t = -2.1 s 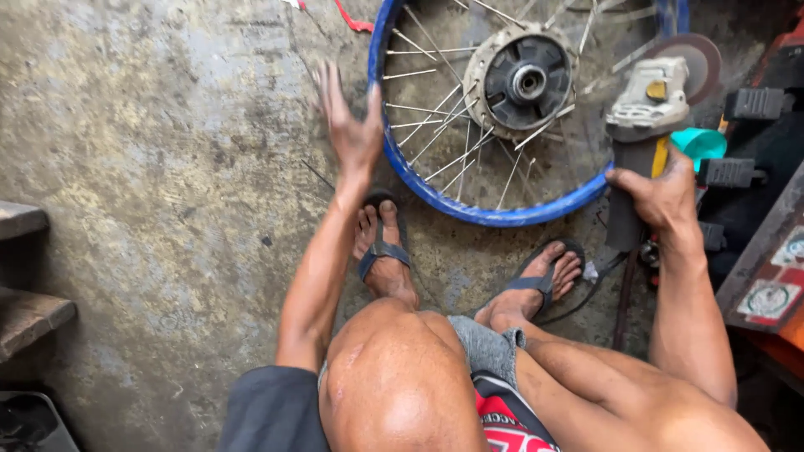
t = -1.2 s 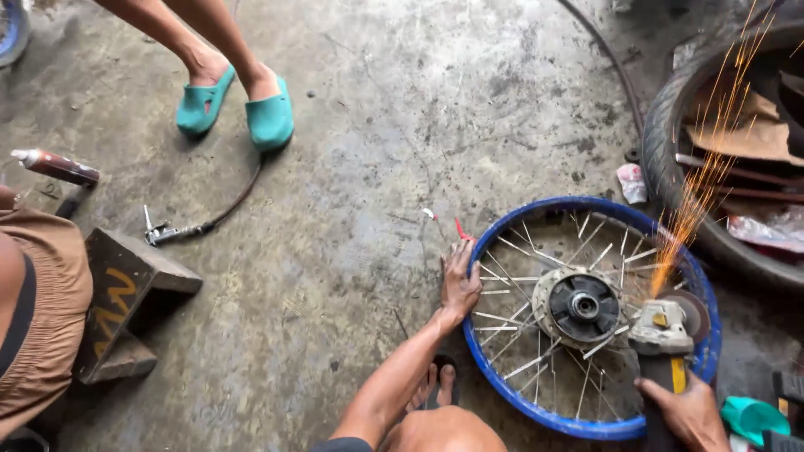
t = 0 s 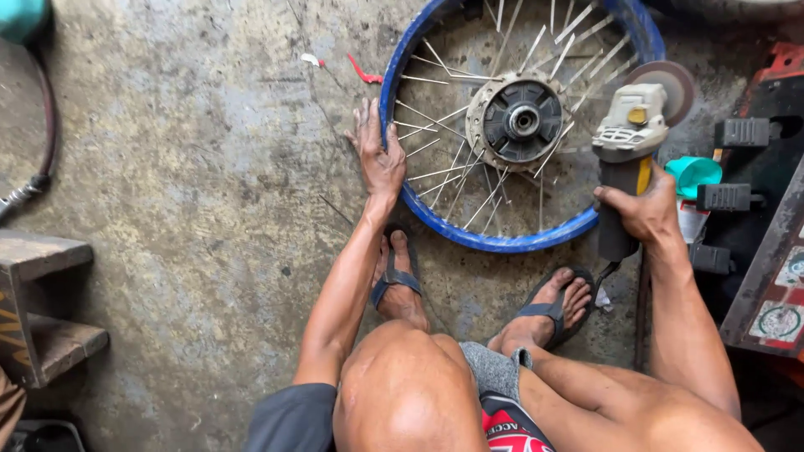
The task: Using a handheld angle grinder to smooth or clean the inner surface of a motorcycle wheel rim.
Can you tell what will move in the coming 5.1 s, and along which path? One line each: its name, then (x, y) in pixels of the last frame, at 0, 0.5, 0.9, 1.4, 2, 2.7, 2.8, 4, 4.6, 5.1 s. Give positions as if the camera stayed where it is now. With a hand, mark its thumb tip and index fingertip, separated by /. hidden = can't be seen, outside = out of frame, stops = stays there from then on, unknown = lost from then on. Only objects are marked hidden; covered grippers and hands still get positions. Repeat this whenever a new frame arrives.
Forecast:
blue-rimmed spoked motorcycle wheel: (521, 122) (525, 122) (525, 125) (525, 125) (523, 123) (527, 118) (527, 123) (526, 100) hidden hidden
handheld angle grinder: (629, 148) (621, 140) (612, 147) (611, 147) (604, 144) (635, 157) (645, 174) (679, 244) (753, 309) (745, 311)
left hand: (392, 128)/(375, 101) (394, 120)/(375, 95) (395, 119)/(377, 93) (395, 119)/(378, 94) (396, 119)/(378, 93) (396, 112)/(377, 80) (396, 117)/(374, 89) (480, 252)/(510, 251) unknown
right hand: (598, 185)/(618, 160) (595, 180)/(612, 159) (587, 182)/(605, 156) (587, 181)/(605, 154) (585, 178)/(598, 156) (604, 200)/(623, 181) (609, 209)/(634, 184) (621, 265)/(661, 239) (698, 308)/(744, 274) (694, 302)/(729, 292)

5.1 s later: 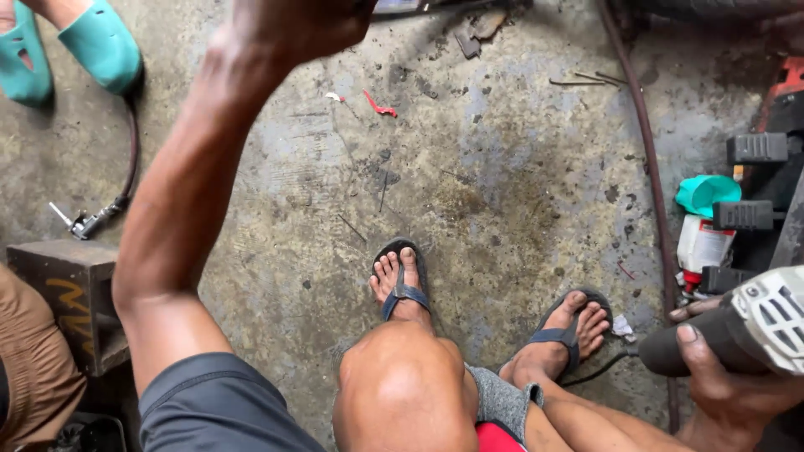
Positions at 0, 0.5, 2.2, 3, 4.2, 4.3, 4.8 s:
blue-rimmed spoked motorcycle wheel: hidden (325, 58) (343, 109) (402, 99) (519, 106) stops
handheld angle grinder: (741, 331) (692, 276) (688, 319) (643, 266) (648, 236) (663, 197) (626, 139)
right hand: (685, 321)/(724, 312) (630, 303)/(669, 282) (682, 386)/(644, 366) (592, 283)/(613, 270) (600, 267)/(630, 242) (612, 237)/(641, 208) (595, 176)/(616, 153)

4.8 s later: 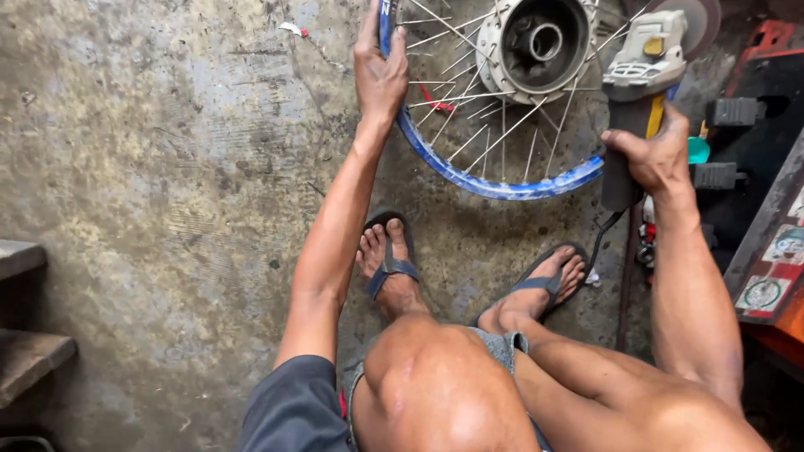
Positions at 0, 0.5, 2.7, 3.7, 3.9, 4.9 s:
handheld angle grinder: (641, 90) (643, 85) (672, 99) (635, 86) (637, 83) (626, 87)
left hand: (397, 32)/outside outside/(399, 20) outside outside outside outside
right hand: (606, 130)/(625, 105) (611, 124)/(628, 99) (625, 138)/(646, 120) (604, 129)/(619, 101) (604, 128)/(620, 102) (597, 127)/(614, 104)

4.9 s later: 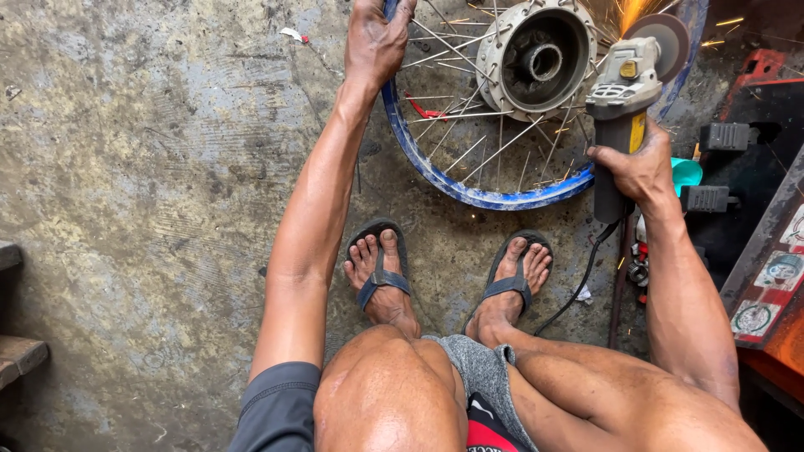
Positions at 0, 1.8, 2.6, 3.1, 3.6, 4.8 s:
blue-rimmed spoked motorcycle wheel: (540, 62) (526, 43) (528, 45) (515, 12) (509, 1) (506, 57)
handheld angle grinder: (623, 109) (630, 80) (620, 67) (683, 127) (685, 206) (635, 182)
left hand: outside/(410, 4) outside outside outside outside (458, 199)/(496, 186)
right hand: (594, 147)/(610, 125) (595, 122)/(614, 98) (591, 113)/(606, 90) (631, 164)/(659, 132) (634, 232)/(666, 205) (590, 215)/(619, 182)

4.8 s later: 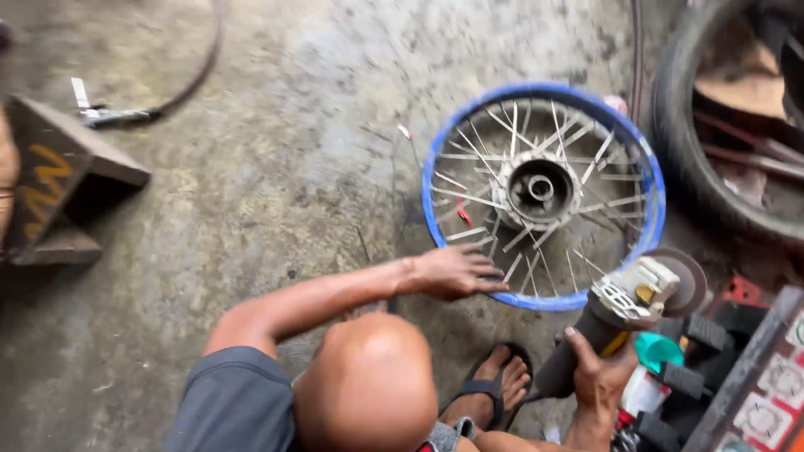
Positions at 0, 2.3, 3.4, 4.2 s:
blue-rimmed spoked motorcycle wheel: (541, 192) (565, 201) (543, 213) (544, 219)
handheld angle grinder: (618, 311) (664, 310) (615, 266) (607, 264)
left hand: (476, 279)/(509, 279) (446, 129)/(448, 126) (464, 149)/(467, 142) (463, 154)/(468, 145)
right hand: (577, 326)/(607, 310) (609, 334)/(661, 303) (584, 288)/(603, 276) (579, 285)/(594, 273)

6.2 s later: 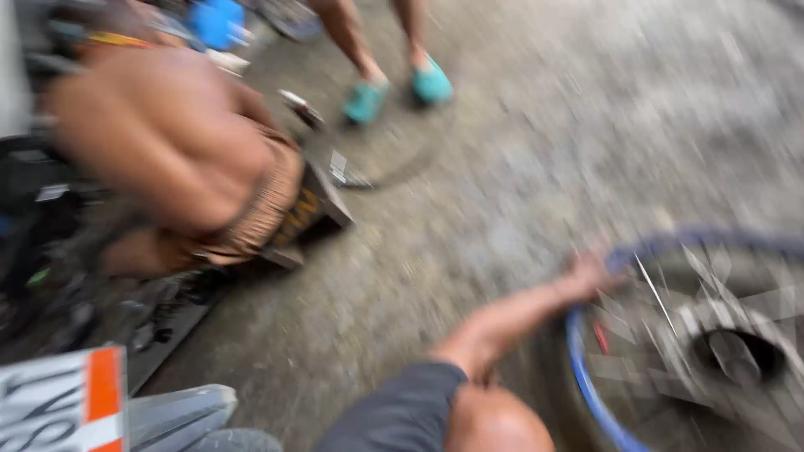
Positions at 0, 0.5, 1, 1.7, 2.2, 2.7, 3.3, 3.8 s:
blue-rimmed spoked motorcycle wheel: (722, 352) (735, 365) (742, 366) (742, 374) (739, 378) (741, 379) (734, 377) (734, 375)
left hand: (633, 276)/(618, 249) (617, 282)/(606, 254) (621, 279)/(620, 253) (636, 272)/(640, 251) (622, 290)/(611, 266) (624, 288)/(628, 280) (593, 326)/(588, 314) (590, 325)/(595, 313)

